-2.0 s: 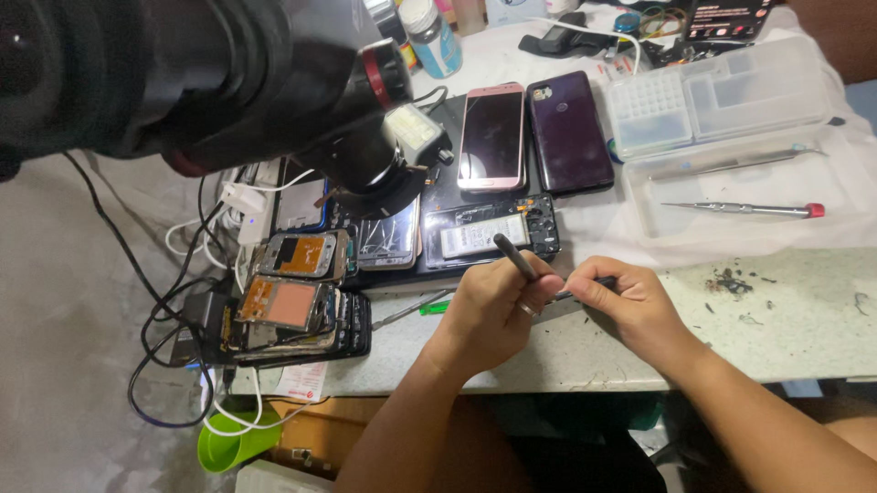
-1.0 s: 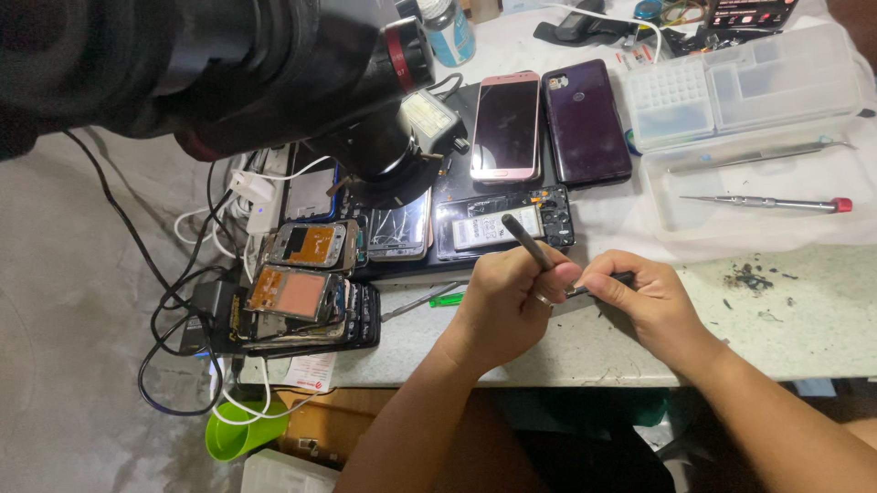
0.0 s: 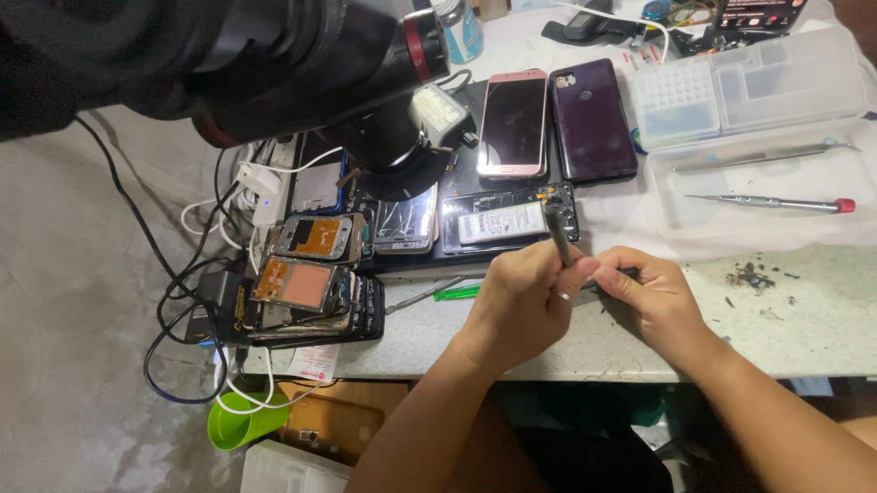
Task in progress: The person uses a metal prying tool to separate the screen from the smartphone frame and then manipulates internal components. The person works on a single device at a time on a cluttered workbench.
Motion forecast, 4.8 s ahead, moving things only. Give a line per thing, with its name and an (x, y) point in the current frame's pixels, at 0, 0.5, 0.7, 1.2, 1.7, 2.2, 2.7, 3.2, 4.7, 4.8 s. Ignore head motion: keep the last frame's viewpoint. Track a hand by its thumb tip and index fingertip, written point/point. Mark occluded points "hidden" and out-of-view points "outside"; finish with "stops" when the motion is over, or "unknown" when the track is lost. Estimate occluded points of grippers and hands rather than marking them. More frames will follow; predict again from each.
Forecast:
metal prying tool: (563, 249) (537, 248) (528, 251) (553, 270) (561, 281) (572, 248) (555, 245) (540, 242) (551, 247) (543, 246)
left hand: (589, 266)/(578, 265) (569, 258)/(567, 263) (567, 259)/(564, 269) (582, 279)/(574, 277) (572, 291)/(586, 283) (583, 274)/(581, 264) (581, 262)/(572, 261) (571, 253)/(567, 260) (586, 259)/(574, 260) (575, 254)/(571, 261)

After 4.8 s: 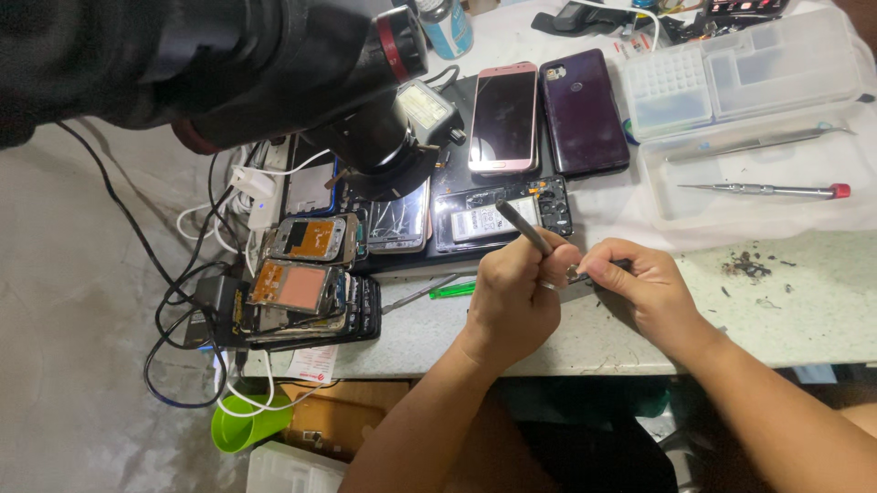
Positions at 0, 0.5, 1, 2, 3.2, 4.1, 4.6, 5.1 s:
metal prying tool: (537, 241) (556, 243) (575, 254) (504, 248) (521, 287) (509, 261) (524, 277) (524, 289)
black smartphone with open back: (575, 278) (587, 279) (595, 279) (607, 254) (625, 270) (666, 248) (647, 253) (638, 258)
left hand: (570, 248)/(566, 255) (584, 255)/(573, 256) (595, 261)/(576, 266) (523, 243)/(541, 235) (579, 266)/(575, 255) (555, 255)/(556, 251) (572, 265)/(568, 253) (581, 275)/(577, 262)
right hand: (596, 263)/(585, 275) (594, 265)/(582, 273) (598, 266)/(582, 275) (597, 273)/(660, 175) (596, 285)/(624, 175) (647, 232)/(672, 146) (630, 237)/(660, 153) (622, 241)/(657, 164)

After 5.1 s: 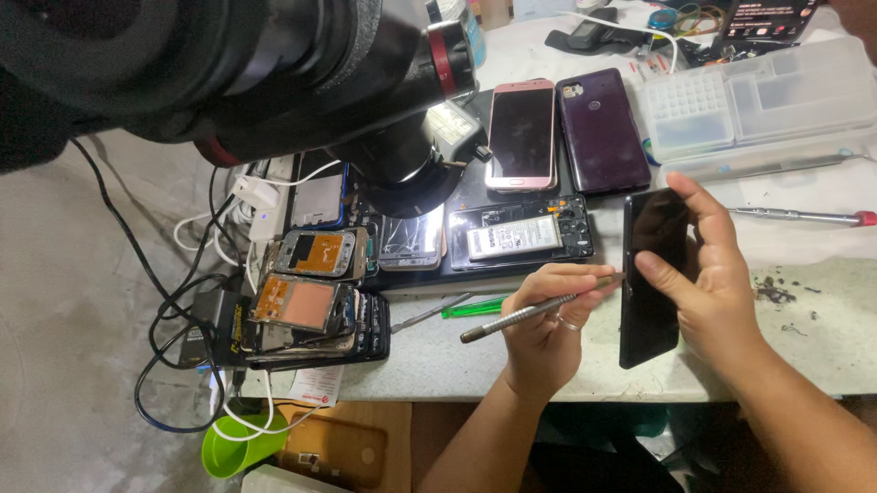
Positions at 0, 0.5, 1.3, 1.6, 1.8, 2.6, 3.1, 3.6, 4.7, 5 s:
metal prying tool: (539, 308) (541, 341) (544, 338) (541, 335) (541, 333) (524, 299) (531, 299) (532, 302) (549, 332) (540, 310)
black smartphone with open back: (652, 278) (633, 284) (628, 287) (624, 289) (623, 289) (630, 292) (644, 288) (661, 300) (642, 289) (648, 289)
left hand: (598, 295)/(593, 282) (602, 300)/(593, 290) (606, 295)/(592, 286) (604, 293)/(587, 284) (602, 295)/(587, 284) (580, 284)/(573, 272) (573, 277)/(578, 273) (581, 289)/(582, 288) (605, 299)/(594, 292) (604, 294)/(592, 287)
right hand: (636, 261)/(671, 184) (627, 262)/(668, 193) (624, 264)/(663, 198) (619, 264)/(657, 200) (616, 266)/(656, 201) (614, 273)/(657, 205) (621, 268)/(674, 202) (630, 282)/(662, 208) (631, 265)/(684, 201) (634, 265)/(683, 200)

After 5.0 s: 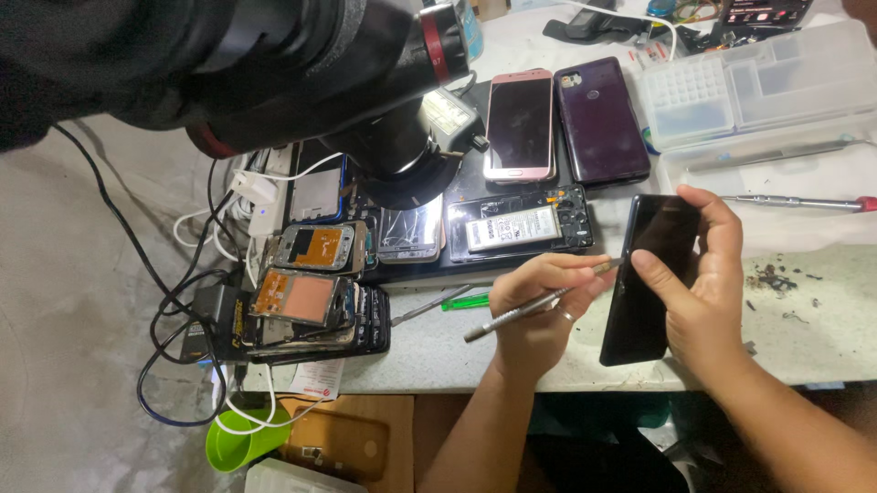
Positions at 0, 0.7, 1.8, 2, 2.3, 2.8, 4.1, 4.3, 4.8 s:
metal prying tool: (540, 303) (536, 308) (528, 307) (562, 319) (562, 319) (576, 294) (587, 343) (578, 348) (572, 380)
black smartphone with open back: (648, 279) (653, 280) (619, 271) (638, 276) (632, 284) (641, 287) stops
left hand: (604, 285)/(592, 279) (589, 293)/(579, 297) (590, 299)/(570, 285) (615, 307)/(599, 285) (607, 307)/(586, 292) (616, 297)/(608, 284) (630, 323)/(617, 314) (626, 326)/(614, 320) (624, 342)/(613, 339)
right hand: (634, 256)/(684, 190) (636, 249)/(674, 193) (647, 279)/(710, 208) (662, 280)/(723, 222) (642, 297)/(713, 229) (643, 299)/(688, 240) (654, 313)/(692, 239) (653, 312)/(693, 240) (664, 314)/(697, 237)

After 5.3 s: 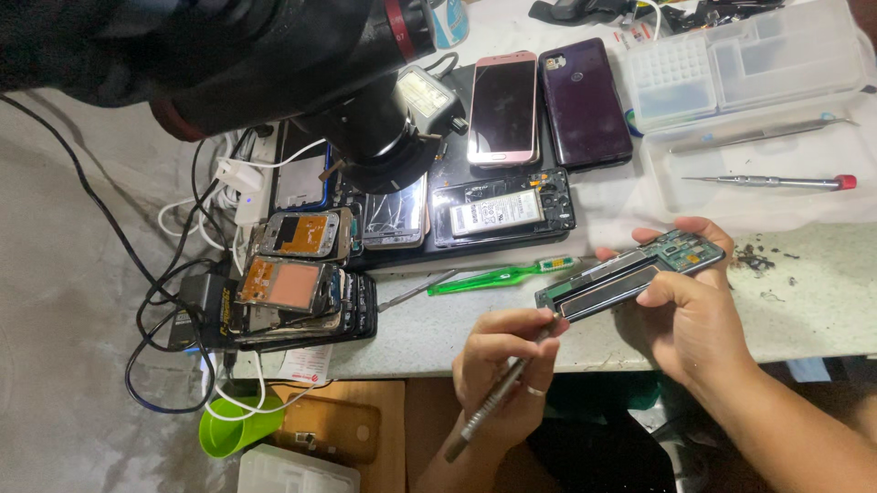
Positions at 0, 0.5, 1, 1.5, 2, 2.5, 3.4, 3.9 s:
metal prying tool: (502, 390) (551, 420) (570, 413) (584, 436) (602, 454) (603, 459) (623, 458) (632, 436)
black smartphone with open back: (628, 277) (628, 278) (626, 278) (635, 286) (640, 294) stops
left hand: (555, 343)/(534, 337) (592, 366)/(585, 370) (603, 359)/(603, 358) (618, 378)/(617, 376) (637, 380)/(625, 395) (636, 377)/(622, 400) (645, 386)/(643, 390) (648, 380)/(639, 374)
right hand: (646, 301)/(686, 220) (647, 299)/(685, 222) (646, 299)/(680, 221) (655, 329)/(692, 231) (645, 344)/(703, 257) (655, 344)/(706, 284) (677, 342)/(706, 275) (682, 342)/(709, 273)

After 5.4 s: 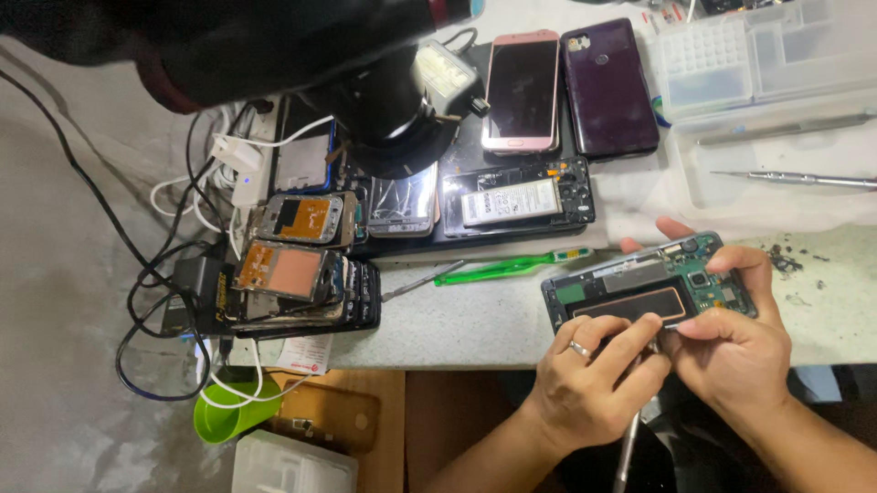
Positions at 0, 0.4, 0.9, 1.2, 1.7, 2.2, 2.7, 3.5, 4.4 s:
metal prying tool: (633, 425) (600, 450) (544, 403) (496, 321) (518, 330) (540, 353) (584, 376) stops
black smartphone with open back: (645, 290) (645, 292) (644, 256) (611, 279) (598, 311) (600, 310) (607, 318) stops
left hand: (653, 364)/(660, 352) (642, 384)/(650, 379) (579, 350)/(580, 340) (557, 316)/(544, 298) (565, 307)/(568, 298) (587, 325)/(581, 315) (596, 355)/(606, 337) (601, 371)/(610, 336) (597, 367)/(607, 332)
right hand: (690, 336)/(719, 263) (690, 336)/(721, 261) (666, 264)/(710, 194) (621, 247)/(633, 213) (603, 297)/(611, 203) (602, 297)/(615, 228) (611, 296)/(593, 244) (625, 294)/(599, 258) (622, 294)/(594, 258)

